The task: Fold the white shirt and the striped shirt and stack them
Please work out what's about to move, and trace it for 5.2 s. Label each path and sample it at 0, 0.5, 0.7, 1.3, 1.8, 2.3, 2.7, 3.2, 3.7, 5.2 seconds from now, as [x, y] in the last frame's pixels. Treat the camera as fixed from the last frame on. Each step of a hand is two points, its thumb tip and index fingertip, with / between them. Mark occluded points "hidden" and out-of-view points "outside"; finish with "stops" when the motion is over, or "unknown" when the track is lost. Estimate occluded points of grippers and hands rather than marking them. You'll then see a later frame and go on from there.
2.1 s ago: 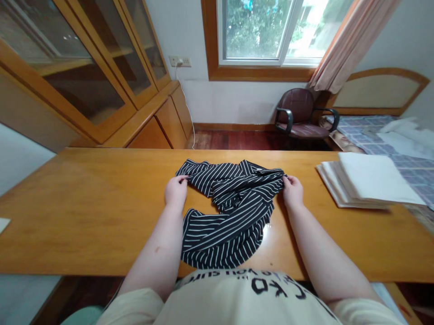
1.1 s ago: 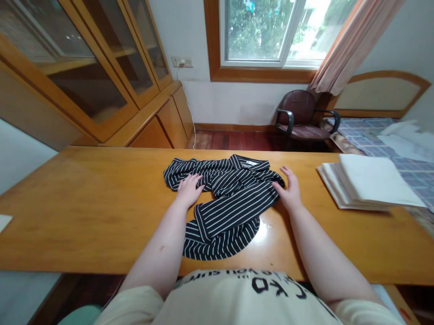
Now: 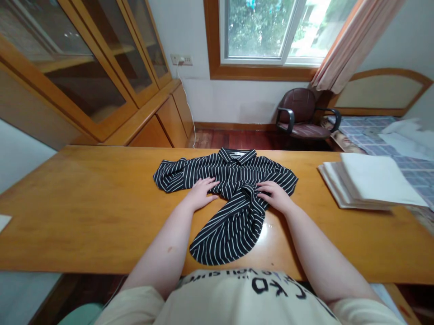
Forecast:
black shirt with white stripes: [232, 191] [233, 191] [233, 191] [237, 189] stops
left hand: [216, 195]/[220, 182] [201, 184]/[204, 176] [200, 183]/[200, 180] [214, 189]/[216, 181] [202, 176]/[202, 178] [207, 183]/[200, 182] [205, 180]/[198, 166] [207, 183]/[205, 173] [214, 186]/[213, 180] [194, 177]/[196, 172]
right hand: [258, 196]/[256, 192] [295, 176]/[296, 172] [257, 200]/[253, 190] [258, 190]/[252, 190] [291, 178]/[285, 177] [269, 182]/[269, 175] [264, 186]/[267, 187] [265, 184]/[268, 187] [265, 186]/[262, 184] [274, 177]/[278, 171]

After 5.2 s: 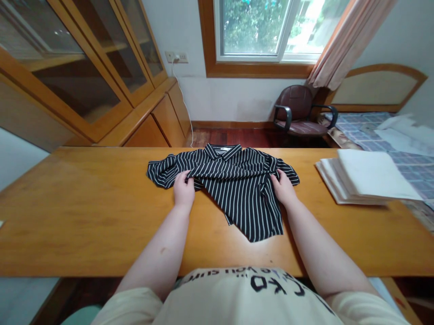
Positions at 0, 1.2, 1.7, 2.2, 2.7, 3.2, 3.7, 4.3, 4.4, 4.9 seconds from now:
left hand: [191, 177]/[193, 172] [190, 173]/[186, 167] [197, 184]/[198, 169] [204, 184]/[201, 165] [201, 181]/[204, 172] [200, 193]/[194, 179] [189, 190]/[187, 188] [186, 198]/[190, 201] [182, 196]/[188, 200] [183, 187]/[184, 181]
right hand: [271, 175]/[275, 169] [265, 182]/[276, 170] [259, 185]/[259, 173] [272, 184]/[265, 177] [270, 192]/[280, 199] [270, 207]/[277, 209] [291, 191]/[290, 193] [287, 202]/[289, 204] [288, 205]/[290, 209] [284, 195]/[288, 200]

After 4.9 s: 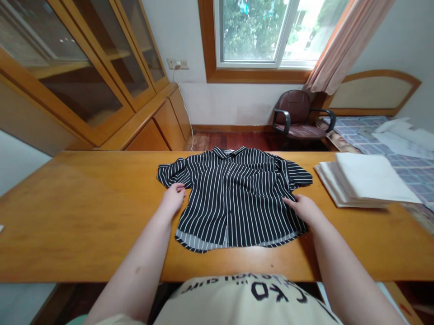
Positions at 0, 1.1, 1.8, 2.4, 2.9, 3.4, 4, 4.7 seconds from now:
black shirt with white stripes: [236, 197] [243, 206] [239, 194] [238, 198] [236, 206] [234, 207] [234, 207] [230, 209]
left hand: [184, 190]/[185, 185] [201, 190]/[196, 182] [211, 181]/[207, 169] [212, 189]/[210, 175] [202, 198]/[199, 184] [185, 185]/[176, 174] [183, 186]/[186, 183] [175, 219]/[177, 214]
right hand: [284, 198]/[289, 203] [289, 191]/[292, 185] [259, 183]/[265, 172] [254, 192]/[256, 179] [255, 204]/[256, 190] [259, 198]/[261, 185] stops

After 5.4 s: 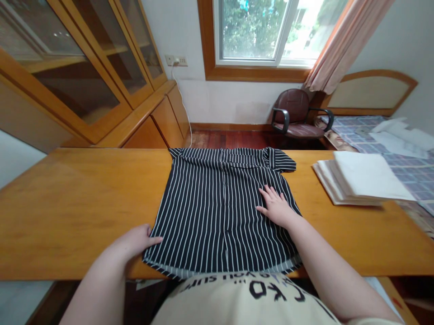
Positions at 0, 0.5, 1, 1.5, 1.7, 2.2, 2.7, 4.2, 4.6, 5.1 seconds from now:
right hand: [257, 205]/[260, 190] [253, 183]/[256, 171] [255, 190]/[260, 173] [261, 201]/[265, 185] [262, 206]/[268, 189] [267, 216]/[272, 201] [249, 184]/[256, 171] [285, 182]/[291, 180] [290, 183]/[294, 183] [281, 174]/[280, 177]

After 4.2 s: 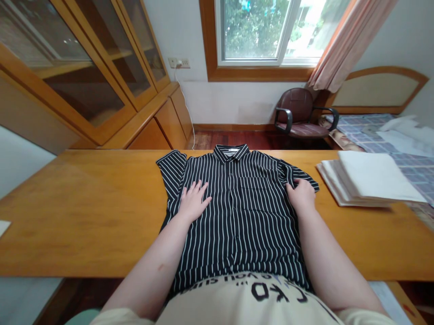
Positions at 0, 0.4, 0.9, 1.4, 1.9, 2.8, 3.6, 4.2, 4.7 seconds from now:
right hand: [288, 182]/[294, 180] [293, 183]/[297, 183] [283, 174]/[283, 177] [259, 179]/[254, 178] [275, 164]/[271, 163] [288, 172]/[290, 177] [291, 175]/[292, 178] [262, 176]/[267, 165] [275, 166]/[289, 159]

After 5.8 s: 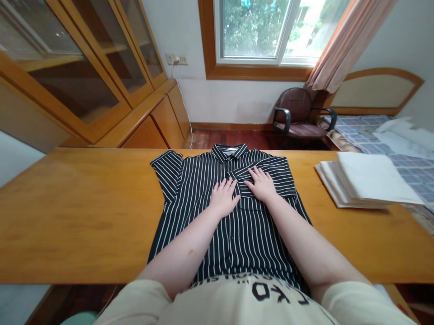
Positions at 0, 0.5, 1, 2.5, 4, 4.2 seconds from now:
left hand: [240, 196]/[237, 180] [205, 176]/[197, 167] [169, 164]/[169, 164] [198, 173]/[191, 164] [214, 178]/[211, 167] [198, 172]/[193, 164]

